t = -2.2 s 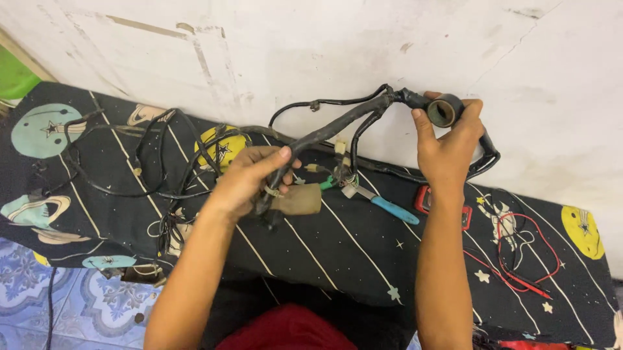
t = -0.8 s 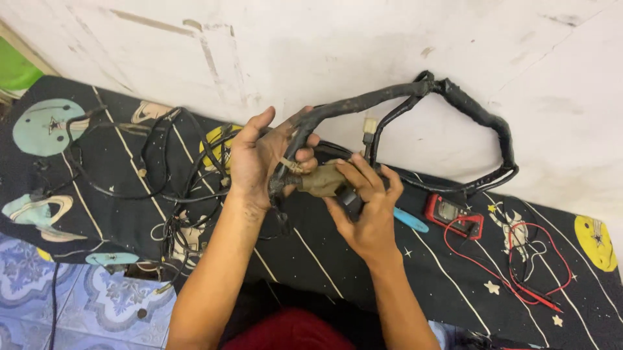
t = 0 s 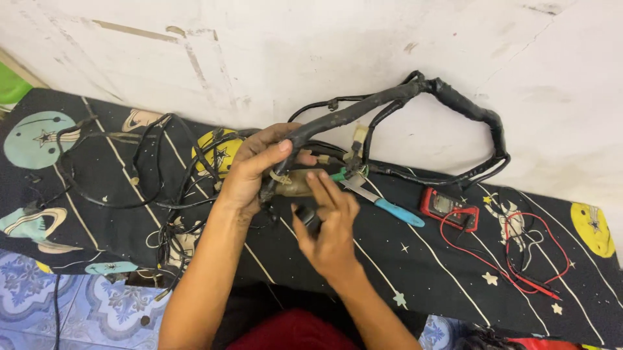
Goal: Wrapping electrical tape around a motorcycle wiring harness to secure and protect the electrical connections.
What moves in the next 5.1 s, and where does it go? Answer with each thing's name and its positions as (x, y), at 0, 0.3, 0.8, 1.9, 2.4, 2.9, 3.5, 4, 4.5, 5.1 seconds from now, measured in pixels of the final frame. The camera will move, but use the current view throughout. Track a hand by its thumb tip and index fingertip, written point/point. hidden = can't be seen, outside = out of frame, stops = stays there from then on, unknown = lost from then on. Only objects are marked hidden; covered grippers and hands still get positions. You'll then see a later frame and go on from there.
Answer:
black motorcycle wiring harness: (355, 111) (355, 113) (356, 118) (396, 196) (383, 178) (369, 193) (383, 177) (381, 165) (374, 168) (359, 181)
roll of black electrical tape: (308, 219) (310, 231) (364, 227) (441, 219) (437, 184) (410, 151) (436, 98) (461, 78) (438, 74) (404, 90)
left hand: (288, 143)/(300, 130) (289, 145)/(301, 134) (286, 160)/(296, 138) (338, 174)/(337, 172) (293, 167)/(291, 161) (285, 156)/(289, 158) (306, 164)/(311, 140) (288, 139)/(290, 150) (322, 212)/(283, 176) (317, 219)/(317, 191)
right hand: (291, 209)/(309, 213) (298, 218)/(311, 224) (337, 224)/(361, 218) (392, 211)/(441, 212) (391, 171)/(438, 176) (397, 157)/(413, 143) (391, 106)/(428, 100) (420, 68)/(451, 80) (402, 65)/(432, 80) (389, 82)/(412, 65)

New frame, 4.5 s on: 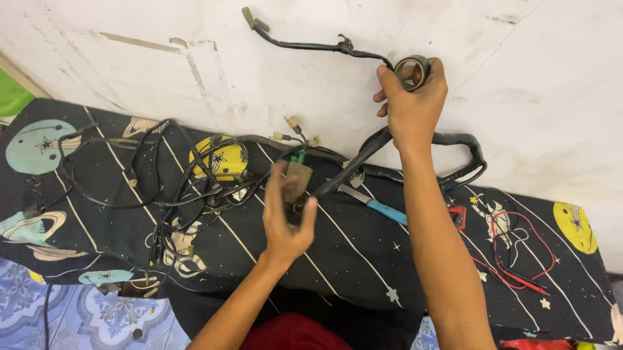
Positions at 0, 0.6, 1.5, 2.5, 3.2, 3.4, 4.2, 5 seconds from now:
black motorcycle wiring harness: (360, 159) (347, 171) (335, 126) (348, 129) (352, 123) (352, 122) stops
roll of black electrical tape: (413, 73) (383, 88) (407, 194) (370, 198) (368, 197) (370, 196) (365, 187) (359, 185)
left hand: (314, 199)/(278, 166) (310, 209)/(309, 184) (291, 168)/(276, 157) (301, 176)/(293, 158) (302, 169)/(297, 154) (303, 167)/(298, 153) (298, 155)/(295, 144) (298, 155)/(296, 142)
right hand: (381, 66)/(408, 78) (371, 81)/(389, 65) (393, 210)/(409, 191) (374, 205)/(368, 199) (370, 202)/(364, 198) (372, 200)/(366, 198) (367, 191)/(363, 189) (359, 194)/(358, 191)

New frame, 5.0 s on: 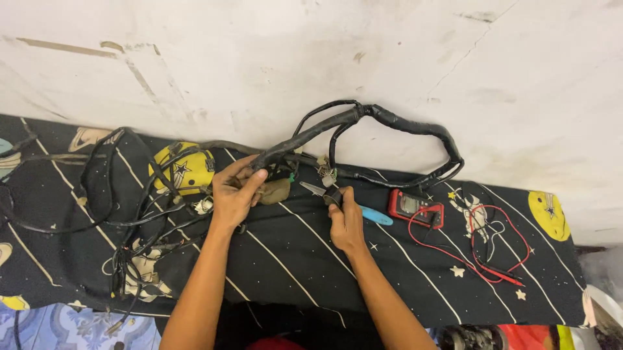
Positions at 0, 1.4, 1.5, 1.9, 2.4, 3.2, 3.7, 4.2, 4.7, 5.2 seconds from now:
black motorcycle wiring harness: (317, 128) (322, 135) (321, 135) (319, 142) (301, 109) (285, 104) (282, 120) (279, 125) (281, 119) (281, 117)
roll of black electrical tape: (333, 196) (342, 190) (341, 189) (341, 195) (347, 198) (352, 199) (365, 257) (361, 207) (377, 206) (363, 217)
left hand: (263, 171)/(260, 157) (270, 183)/(272, 171) (271, 184)/(272, 171) (270, 195)/(276, 181) (229, 138)/(243, 147) (209, 121)/(240, 123) (212, 151)/(241, 156) (208, 142)/(231, 143) (215, 123)/(228, 138) (211, 119)/(217, 136)
right hand: (333, 206)/(332, 202) (340, 197)/(338, 202) (337, 197)/(337, 200) (338, 198)/(337, 200) (344, 203)/(339, 208) (342, 207)/(340, 206) (291, 277)/(331, 257) (327, 242)/(351, 221) (345, 249)/(362, 221) (316, 253)/(340, 235)

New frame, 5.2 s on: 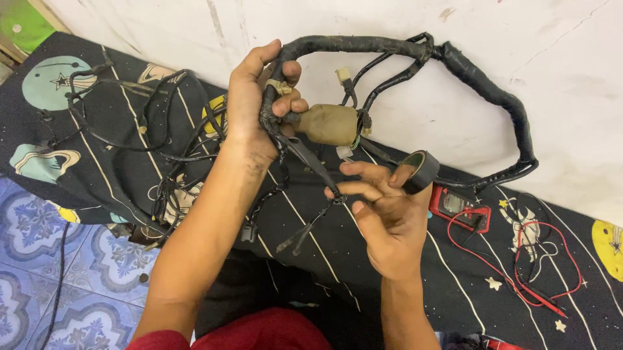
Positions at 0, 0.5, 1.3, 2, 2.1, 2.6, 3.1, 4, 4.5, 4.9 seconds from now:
black motorcycle wiring harness: (350, 44) (359, 49) (372, 52) (356, 68) (356, 72) (359, 84) (364, 109) (374, 111) (422, 50) (422, 50)
roll of black electrical tape: (419, 171) (417, 189) (401, 156) (381, 151) (380, 155) (384, 187) (380, 210) (379, 214) (399, 190) (417, 118)
left hand: (275, 41)/(276, 64) (287, 63)/(286, 79) (324, 76)/(312, 68) (284, 189)/(300, 175) (309, 199)/(307, 180) (322, 204)/(315, 205) (333, 222)/(324, 212) (315, 166)/(316, 150) (344, 188)/(350, 167) (414, 151)/(431, 46)
right hand: (356, 202)/(387, 185) (334, 209)/(386, 195) (349, 187)/(387, 174) (323, 172)/(356, 163) (325, 173)/(357, 165) (336, 194)/(359, 192) (348, 219)/(361, 215) (381, 225)/(365, 212) (390, 216)/(385, 202) (422, 147)/(407, 136)

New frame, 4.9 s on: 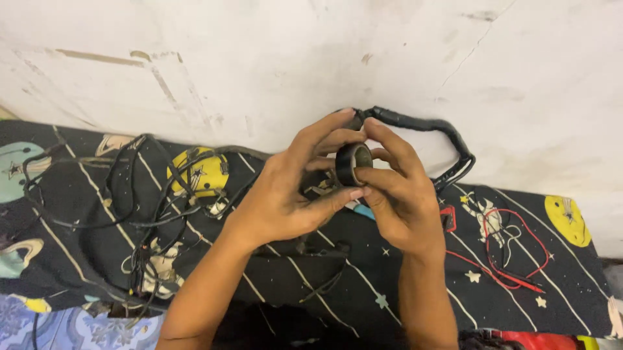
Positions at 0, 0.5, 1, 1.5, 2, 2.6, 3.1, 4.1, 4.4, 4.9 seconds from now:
black motorcycle wiring harness: (375, 114) (375, 114) (375, 114) (375, 114) (375, 114) (375, 114) (350, 107) (376, 139) (380, 144) (373, 142)
roll of black electrical tape: (353, 164) (370, 143) (371, 147) (373, 144) (361, 136) (374, 139) (382, 141) hidden hidden hidden
left hand: (357, 193)/(347, 113) (365, 167)/(344, 103) (349, 159)/(359, 126) (349, 154)/(353, 136) (341, 139)/(339, 138) (370, 151)/(359, 155) (354, 125)/(355, 115) (369, 163)/(370, 142) (377, 168)/(377, 148) (371, 156)/(373, 153)
right hand: (365, 186)/(352, 177) (373, 170)/(366, 148) (371, 170)/(365, 156) (371, 168)/(362, 159) (361, 157)/(358, 154) (376, 161)/(373, 158) (370, 129)/(364, 131) (387, 152)/(381, 157) (385, 156)/(383, 160) (384, 154)/(393, 162)

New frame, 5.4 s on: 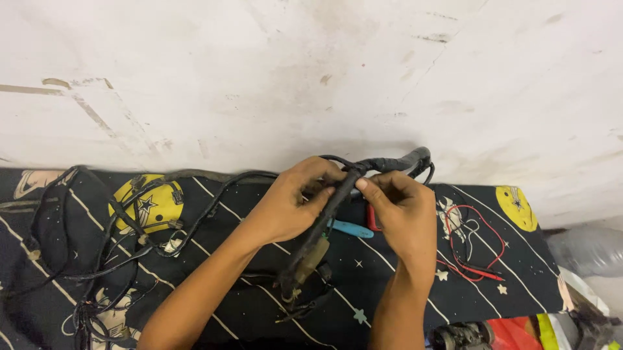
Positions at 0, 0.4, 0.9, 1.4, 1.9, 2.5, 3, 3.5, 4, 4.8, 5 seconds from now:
black motorcycle wiring harness: (341, 192) (345, 194) (336, 188) (326, 179) (324, 182) (335, 186) (337, 185) (347, 181) (350, 176) (361, 172) (363, 180)
roll of black electrical tape: hidden hidden hidden hidden (304, 190) (329, 160) (331, 164) (360, 150) (375, 185) (359, 189) (340, 180)
left hand: (331, 186)/(344, 178) (341, 193)/(355, 178) (321, 176)/(343, 165) (321, 160)/(328, 153) (318, 163)/(327, 154) (316, 178)/(318, 162) (337, 199)/(322, 168) (349, 195)/(344, 179) (349, 191)/(345, 178) (358, 195)/(354, 187) (360, 199)/(352, 194)
right hand: (360, 180)/(366, 187) (362, 179)/(360, 182) (344, 175)/(344, 174) (339, 171)/(335, 177) (334, 176)/(330, 182) (344, 180)/(337, 160) (330, 181)/(335, 165) (365, 162)/(372, 163) (366, 193)/(384, 200) (347, 195)/(367, 193) (349, 196)/(370, 197)

